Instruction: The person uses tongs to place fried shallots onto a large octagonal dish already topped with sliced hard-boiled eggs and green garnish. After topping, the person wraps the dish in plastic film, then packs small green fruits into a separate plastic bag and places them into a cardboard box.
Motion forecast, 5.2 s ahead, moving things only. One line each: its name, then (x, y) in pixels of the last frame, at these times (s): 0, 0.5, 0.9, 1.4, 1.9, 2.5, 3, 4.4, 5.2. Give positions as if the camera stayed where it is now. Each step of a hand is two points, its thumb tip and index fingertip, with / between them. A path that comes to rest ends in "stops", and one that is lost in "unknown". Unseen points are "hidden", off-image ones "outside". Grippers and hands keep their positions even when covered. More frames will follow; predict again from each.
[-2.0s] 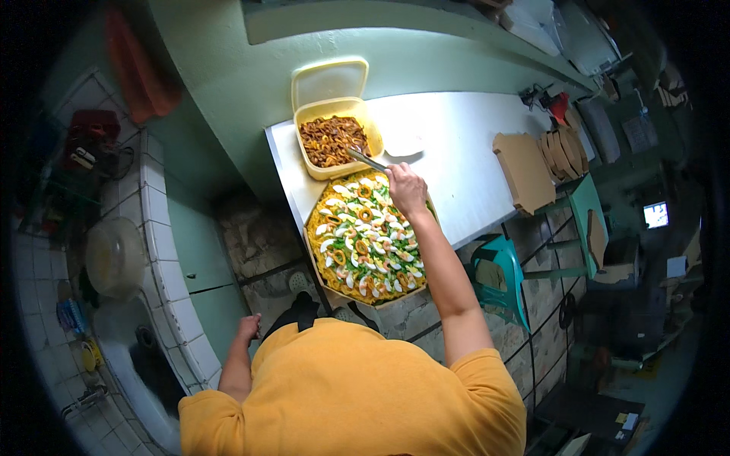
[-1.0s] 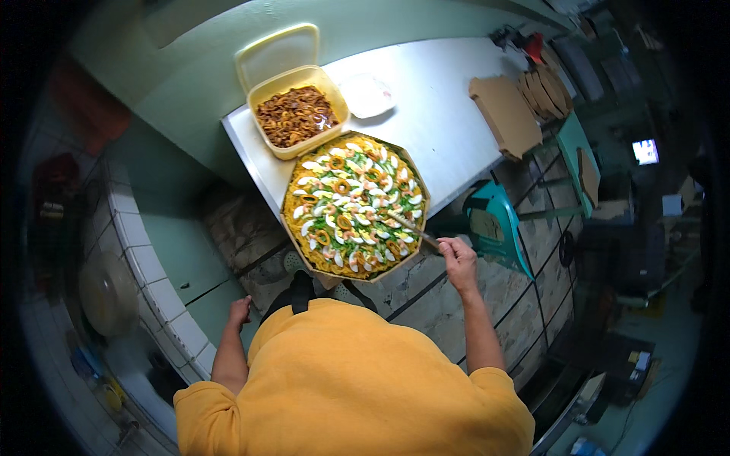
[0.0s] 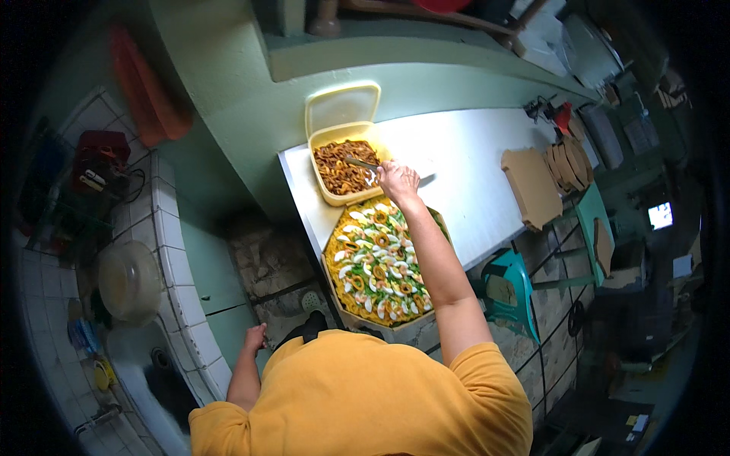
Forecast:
metal tongs: (365, 165) (359, 171) (438, 218) (444, 264) (404, 185) (364, 167) (399, 171) (447, 263) (408, 171)
left hand: (265, 323)/(264, 334) (259, 320)/(259, 331) (263, 318)/(261, 328) (270, 325)/(268, 335) (270, 323)/(269, 334) (260, 330)/(259, 341) (259, 321)/(257, 331) (282, 351)/(282, 362) (280, 348)/(281, 359)
right hand: (379, 169)/(383, 172) (373, 172)/(379, 176) (461, 228)/(460, 230) (467, 271)/(467, 271) (427, 197)/(428, 197) (382, 173)/(376, 173) (415, 178)/(419, 179) (475, 266)/(474, 266) (433, 189)/(431, 183)

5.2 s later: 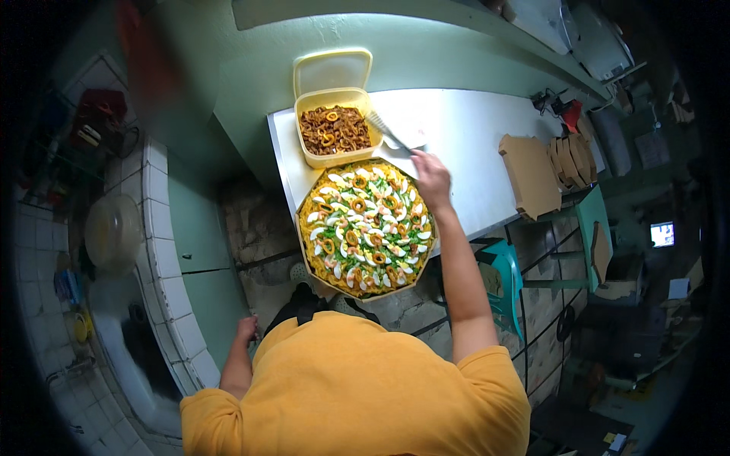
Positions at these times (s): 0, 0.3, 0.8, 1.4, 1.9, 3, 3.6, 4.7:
metal tongs: (394, 137) (356, 128) (348, 129) (423, 183) (391, 237) (389, 217) (354, 137) (412, 242)
left hand: (256, 314)/(256, 325) (250, 305)/(250, 316) (251, 299)/(251, 310) (249, 309)/(248, 320) (260, 291)/(257, 302) (253, 301)/(252, 312) (246, 312)/(247, 323) (251, 292)/(248, 302)
right hand: (418, 157)/(417, 152) (369, 131)/(375, 138) (365, 136)/(367, 134) (445, 208)/(447, 199) (416, 258)/(416, 246) (418, 226)/(417, 225) (356, 141)/(363, 143) (435, 258)/(434, 257)

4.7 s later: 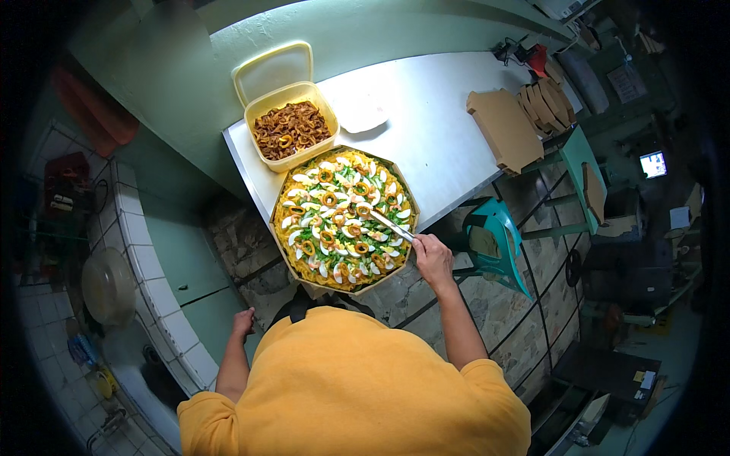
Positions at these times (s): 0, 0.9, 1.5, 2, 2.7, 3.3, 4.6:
metal tongs: (394, 227) (364, 173) (303, 139) (318, 131) (304, 123) (339, 126) (393, 198)
left hand: (253, 307)/(252, 318) (258, 309)/(258, 319) (254, 328)/(256, 339) (253, 308)/(256, 319) (250, 325)/(254, 335) (252, 321)/(253, 332) (254, 313)/(255, 324)
right hand: (420, 239)/(420, 237) (394, 191)/(392, 188) (322, 149)/(320, 147) (340, 138)/(344, 137) (326, 127)/(323, 124) (371, 135)/(371, 135) (416, 210)/(417, 209)

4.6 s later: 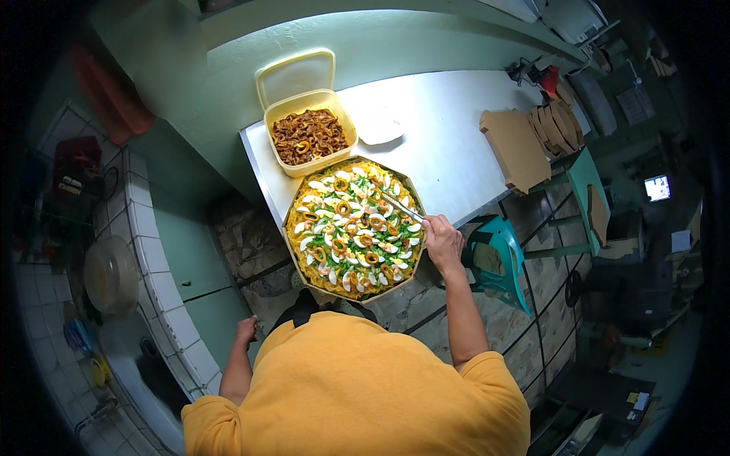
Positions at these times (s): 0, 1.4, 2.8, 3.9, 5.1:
metal tongs: (403, 209) (396, 153) (343, 225) (327, 151) (384, 207)
left hand: (255, 314)/(255, 325) (252, 313)/(253, 324) (265, 330)/(266, 332) (254, 321)/(256, 322) (250, 327)/(251, 329)
right hand: (425, 221)/(425, 221) (426, 162)/(425, 163) (366, 234)/(368, 231) (340, 153)/(348, 154) (406, 217)/(400, 225)

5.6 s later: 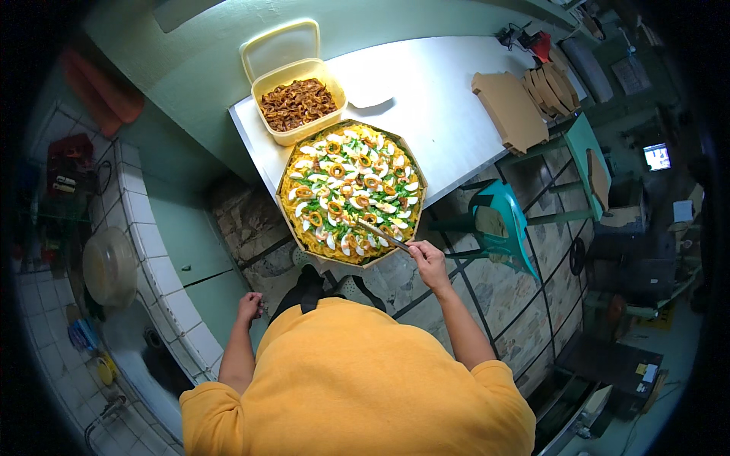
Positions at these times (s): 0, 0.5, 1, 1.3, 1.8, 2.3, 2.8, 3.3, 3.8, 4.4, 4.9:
metal tongs: (384, 236) (383, 250) (392, 236) (367, 219) (379, 220) (386, 229) (376, 157) (329, 112) (322, 112) (309, 111) (337, 114)
right hand: (412, 247)/(409, 245) (410, 262)/(410, 258) (418, 247)/(418, 243) (392, 230)/(393, 226) (405, 232)/(406, 228) (411, 238)/(412, 236) (410, 176)/(406, 171) (344, 113)/(354, 116) (340, 113)/(350, 118) (332, 113)/(332, 114) (363, 117)/(364, 118)

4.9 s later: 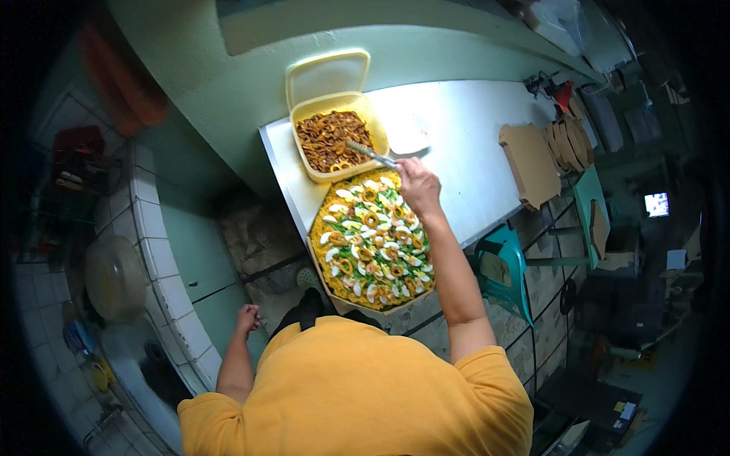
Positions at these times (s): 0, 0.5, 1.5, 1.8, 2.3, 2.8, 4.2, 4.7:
metal tongs: (374, 156) (475, 232) (407, 146) (377, 137) (425, 160) (439, 238) (430, 222) (414, 212)
left hand: (257, 308)/(258, 308) (281, 333)/(282, 334) (284, 330)/(285, 331) (278, 336)/(279, 338) (273, 321)/(274, 322) (278, 318)/(279, 319) (278, 326)/(279, 327) (277, 326)/(278, 329)
right hand: (401, 165)/(401, 165) (499, 250)/(498, 250) (432, 162)/(430, 159) (393, 139)/(397, 141) (456, 175)/(454, 175) (465, 247)/(463, 248) (452, 234)/(452, 233) (435, 224)/(437, 223)

